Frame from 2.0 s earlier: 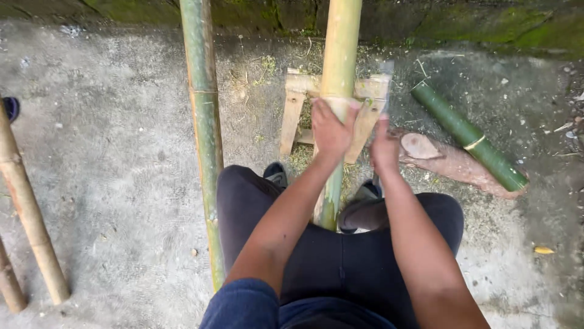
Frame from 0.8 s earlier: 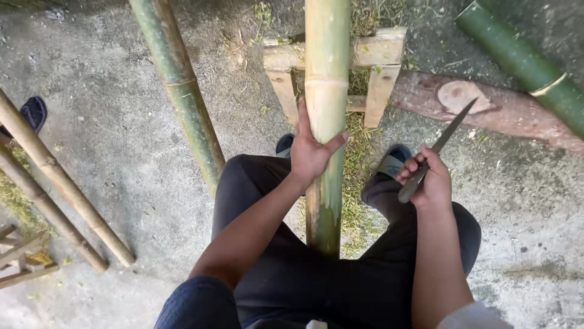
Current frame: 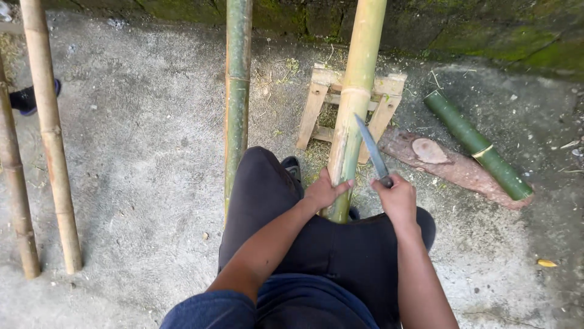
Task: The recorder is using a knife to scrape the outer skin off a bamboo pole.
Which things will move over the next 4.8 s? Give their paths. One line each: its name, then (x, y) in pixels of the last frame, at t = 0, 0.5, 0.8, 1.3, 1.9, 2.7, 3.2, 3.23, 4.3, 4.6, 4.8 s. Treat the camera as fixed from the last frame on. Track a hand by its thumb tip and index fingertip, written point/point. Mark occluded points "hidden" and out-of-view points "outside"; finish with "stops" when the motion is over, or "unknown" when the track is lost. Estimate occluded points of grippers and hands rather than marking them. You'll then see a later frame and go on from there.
long knife with dark handle: (374, 154) (371, 175) (353, 180) (344, 187) (345, 187) (347, 166) (346, 144) (345, 150) (345, 171) (353, 136) (345, 161)
thick pale partly scraped bamboo pole: (354, 102) (352, 110) (352, 107) (338, 112) stops
left hand: (354, 182)/(331, 170) (353, 183)/(326, 175) (347, 192)/(332, 170) (322, 151)/(329, 167) (320, 148)/(329, 164) (322, 130)/(333, 151) (326, 106)/(334, 125) (325, 114)/(333, 133) (324, 134)/(330, 154) (335, 96)/(342, 128) (324, 126)/(334, 148)
right hand: (372, 179)/(382, 185) (370, 199)/(379, 205) (360, 197)/(376, 205) (342, 197)/(365, 208) (341, 195)/(366, 206) (341, 173)/(366, 187) (342, 152)/(367, 171) (342, 158)/(366, 176) (341, 177)/(365, 191) (348, 142)/(372, 159) (342, 170)/(367, 185)

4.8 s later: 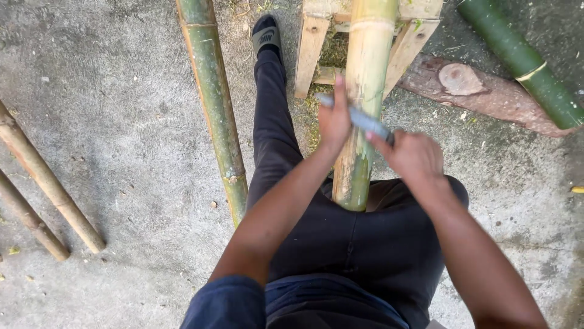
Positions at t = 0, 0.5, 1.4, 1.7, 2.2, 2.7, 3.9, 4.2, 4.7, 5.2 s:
long knife with dark handle: (370, 125) (363, 158) (368, 116) (374, 71) (368, 156) (371, 155) (373, 143) (376, 109) (373, 123) (447, 112)
thick pale partly scraped bamboo pole: (366, 82) (366, 82) (366, 82) (366, 82) (366, 82) (366, 82) (366, 82) (366, 82) (366, 82) (384, 70)
left hand: (338, 81)/(353, 106) (325, 118)/(341, 130) (334, 69)/(352, 99) (340, 17)/(356, 54) (339, 117)/(352, 131) (342, 111)/(349, 127) (341, 101)/(355, 129) (342, 63)/(360, 94) (343, 82)/(361, 113) (405, 105)/(364, 62)
right hand: (367, 139)/(399, 153) (361, 171)/(394, 179) (364, 130)/(395, 144) (371, 86)/(406, 101) (366, 169)/(398, 179) (368, 167)/(400, 177) (369, 156)/(402, 167) (369, 123)/(402, 136) (370, 138)/(403, 150) (450, 119)/(424, 146)

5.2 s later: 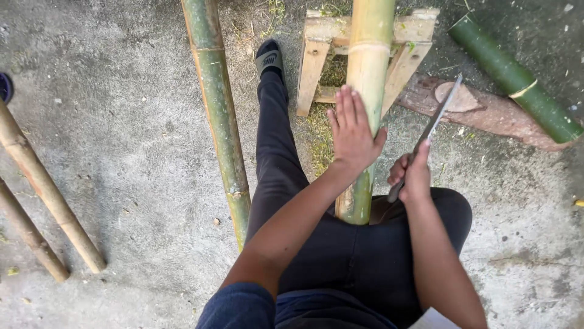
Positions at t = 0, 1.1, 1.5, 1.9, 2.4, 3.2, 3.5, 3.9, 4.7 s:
long knife with dark handle: (427, 134) (364, 162) (364, 177) (367, 176) (366, 174) (364, 166) (360, 127) (364, 151) (368, 175)
left hand: (388, 128)/(351, 91) (329, 155)/(323, 146) (322, 142)/(340, 147) (324, 138)/(342, 161) (324, 137)/(341, 158) (319, 130)/(343, 149) (310, 94)/(341, 114) (321, 114)/(342, 123) (328, 137)/(345, 161)
right hand: (430, 141)/(409, 165) (366, 192)/(381, 196) (373, 198)/(388, 195) (366, 190)/(398, 192) (367, 188)/(398, 193) (362, 178)/(391, 184) (356, 140)/(386, 146) (364, 164)/(394, 173) (367, 190)/(397, 195)

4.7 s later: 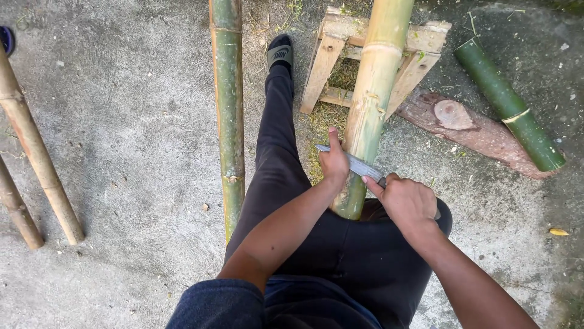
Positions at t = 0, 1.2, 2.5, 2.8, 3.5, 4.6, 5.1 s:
long knife with dark handle: (367, 170) (365, 134) (368, 127) (366, 162) (365, 164) (372, 119) (415, 91)
thick pale partly scraped bamboo pole: (373, 96) (373, 96) (373, 96) (373, 96) (373, 96) (373, 96) (378, 84)
left hand: (332, 127)/(345, 154) (326, 97)/(347, 123) (333, 89)/(345, 104) (334, 120)/(348, 146) (336, 123)/(351, 150) (341, 84)/(356, 109) (372, 88)/(346, 85)
right hand: (364, 183)/(393, 192) (361, 147)/(391, 159) (364, 140)/(394, 155) (364, 172)/(393, 182) (365, 176)/(394, 187) (370, 139)/(398, 149) (402, 113)/(411, 140)

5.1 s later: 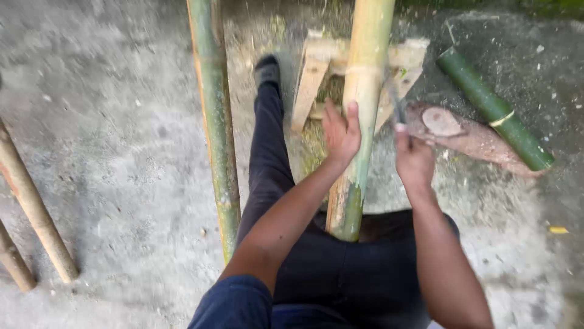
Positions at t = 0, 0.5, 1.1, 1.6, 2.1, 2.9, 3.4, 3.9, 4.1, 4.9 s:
long knife with dark handle: (398, 111) (429, 148) (434, 144) (434, 143) (431, 141) (427, 143) (426, 142) (431, 153) (430, 155) (397, 117)
thick pale partly scraped bamboo pole: (362, 108) (359, 97) (355, 87) (348, 93) (347, 95) (355, 102) (339, 98) (346, 109) (345, 103) (348, 96)
left hand: (357, 112)/(333, 110) (386, 151)/(380, 122) (363, 144)/(365, 98) (354, 92)/(326, 81) (335, 79)/(331, 80) (358, 171)/(327, 136) (312, 150)/(328, 156) (364, 135)/(321, 109) (323, 131)/(333, 141) (313, 156)/(337, 163)
right hand: (388, 133)/(400, 157) (413, 148)/(411, 163) (421, 141)/(416, 154) (418, 143)/(414, 156) (416, 142)/(412, 155) (415, 144)/(411, 156) (414, 142)/(410, 155) (416, 153)/(413, 166) (416, 154)/(413, 168) (351, 142)/(360, 136)

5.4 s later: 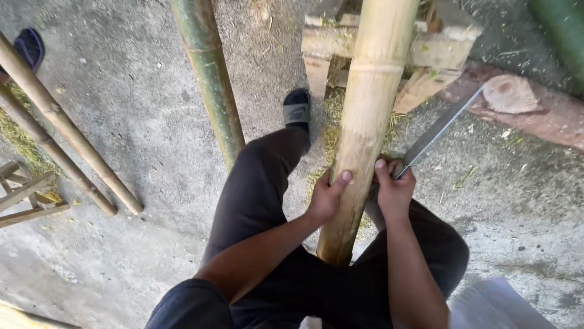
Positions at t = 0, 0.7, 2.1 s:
long knife with dark handle: (427, 139) (422, 144) (360, 193)
thick pale partly scraped bamboo pole: (367, 119) (360, 125) (351, 139)
left hand: (347, 173)/(346, 169) (325, 180)/(341, 185) (329, 147)/(328, 139)
right hand: (379, 161)/(387, 174) (416, 165)/(392, 175) (351, 207)/(380, 211)

